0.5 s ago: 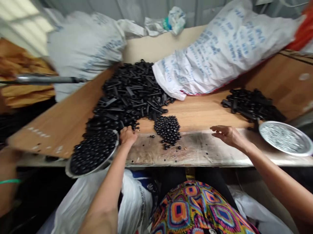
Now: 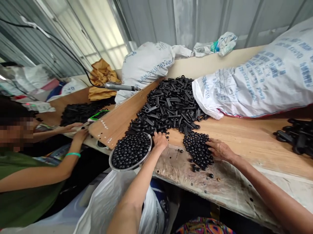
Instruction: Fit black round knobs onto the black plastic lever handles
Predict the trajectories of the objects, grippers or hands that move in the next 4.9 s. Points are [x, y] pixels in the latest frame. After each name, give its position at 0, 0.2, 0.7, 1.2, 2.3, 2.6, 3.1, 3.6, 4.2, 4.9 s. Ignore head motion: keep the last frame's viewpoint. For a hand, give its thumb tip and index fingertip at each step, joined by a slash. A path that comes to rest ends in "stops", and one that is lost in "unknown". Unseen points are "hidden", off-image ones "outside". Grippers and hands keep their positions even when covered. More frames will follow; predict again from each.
black plastic lever handle: hidden hidden [179, 144] [178, 149] [238, 180] [229, 180] [232, 177] [239, 183] [238, 182] [243, 184]
black round knob: hidden hidden hidden [233, 163] [247, 193] [240, 190] [241, 188] [256, 188] [248, 185] [250, 189]
left hand: [165, 139]/[165, 137] [169, 143]/[172, 142] [179, 154]/[186, 150] [175, 154]/[177, 153] [249, 189]/[240, 179] [240, 185]/[233, 177] [239, 186]/[237, 181] [241, 190]/[240, 175] [237, 189]/[238, 172] [234, 192]/[238, 173]
right hand: [210, 147]/[206, 145] [213, 151]/[209, 151] [223, 157]/[219, 158] [235, 166]/[231, 165] [249, 200]/[242, 190] [242, 201]/[234, 185] [242, 194]/[236, 189] [259, 192]/[250, 186] [253, 190]/[247, 183] [254, 190]/[248, 190]

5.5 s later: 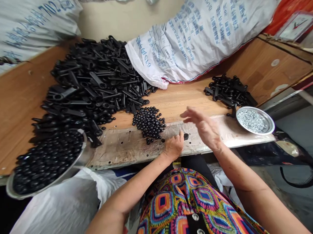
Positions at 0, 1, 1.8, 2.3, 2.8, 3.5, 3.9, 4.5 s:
black plastic lever handle: hidden hidden [123, 140] [124, 139] [130, 141] [121, 149] [123, 138] [180, 134]
black round knob: hidden hidden hidden [183, 139] [198, 139] [195, 148] [190, 151] [197, 136]
left hand: [180, 141]/[182, 135] [117, 129]/[115, 125] [116, 137]/[121, 133] [119, 142]/[126, 136] [124, 140]/[131, 135] [122, 144]/[120, 143] [129, 138]/[131, 136] [178, 135]/[184, 131]
right hand: [191, 123]/[183, 113] [239, 79]/[238, 77] [159, 148]/[161, 148] [185, 139]/[181, 137] [203, 141]/[196, 138] [198, 150]/[193, 145] [190, 153]/[188, 151] [198, 142]/[195, 134]

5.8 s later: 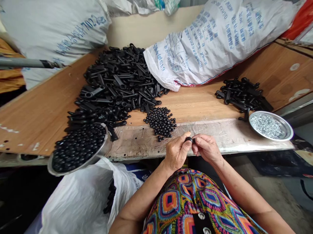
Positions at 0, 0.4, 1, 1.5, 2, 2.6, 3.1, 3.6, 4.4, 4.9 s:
black plastic lever handle: [188, 140] [191, 137] [192, 142] [193, 145] [240, 101] [222, 93] hidden hidden hidden hidden
black plastic lever handle: hidden hidden hidden hidden hidden hidden hidden hidden [148, 126] [197, 130]
left hand: [189, 142]/[191, 134] [196, 140]/[194, 132] [197, 144]/[198, 142] [196, 144]/[191, 135] [195, 144]/[193, 134] [192, 144]/[193, 137] [144, 120]/[143, 117] [125, 120]/[125, 118] [153, 125]/[154, 120] [195, 134]/[201, 138]
right hand: [197, 139]/[193, 143] [198, 131]/[197, 140] [189, 128]/[185, 121] [198, 149]/[193, 144] [243, 102]/[239, 100] [226, 92]/[227, 91] [188, 115]/[186, 111] [177, 121]/[178, 123] [176, 126]/[176, 127] [213, 127]/[209, 124]

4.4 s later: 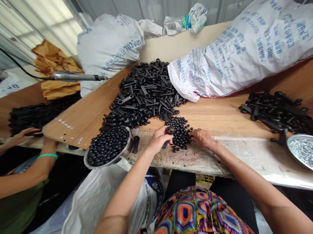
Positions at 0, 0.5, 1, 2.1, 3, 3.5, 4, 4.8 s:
black plastic lever handle: [168, 136] [218, 147] [213, 149] [205, 157] [210, 150] [214, 149] [216, 155] [221, 167]
black round knob: hidden [237, 143] [246, 146] [230, 153] [216, 150] [218, 150] [221, 154] [226, 161]
left hand: [173, 136]/[173, 131] [215, 151]/[222, 157] [213, 154]/[213, 159] [209, 145]/[208, 140] [211, 150]/[213, 144] [215, 152]/[216, 145] [216, 156]/[220, 147] [215, 168]/[224, 147]
right hand: [194, 138]/[193, 138] [237, 146]/[233, 142] [245, 149]/[243, 148] [231, 156]/[228, 151] [218, 147]/[215, 149] [219, 148]/[217, 153] [228, 137]/[229, 127] [221, 175]/[223, 162]

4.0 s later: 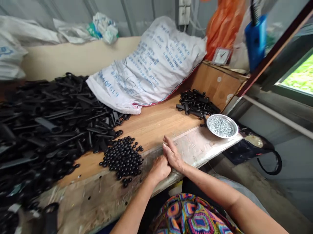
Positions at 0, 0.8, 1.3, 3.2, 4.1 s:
black plastic lever handle: [165, 165] [171, 176] [185, 124] hidden hidden
black round knob: [168, 162] [173, 167] hidden hidden hidden
black round knob: hidden hidden hidden [155, 155] [154, 170]
left hand: [169, 162]/[171, 150] [167, 180]/[168, 154] [151, 171]/[144, 149] [96, 158]/[97, 155] [134, 178]/[134, 170]
right hand: [168, 143]/[167, 131] [171, 186]/[172, 169] [189, 128]/[194, 124] [156, 156]/[155, 156] [158, 175]/[153, 170]

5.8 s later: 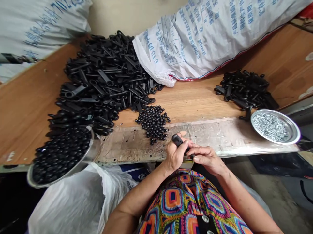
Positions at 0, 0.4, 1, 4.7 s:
black plastic lever handle: [180, 144] [183, 138] [190, 140] hidden
black round knob: [193, 155] [199, 146] [195, 142] hidden
left hand: [187, 141]/[192, 145] [186, 139]/[186, 129] [189, 143]/[191, 134] [63, 106]/[68, 94]
right hand: [193, 161]/[187, 155] [201, 147]/[196, 143] [198, 141]/[195, 141] [185, 125]/[184, 121]

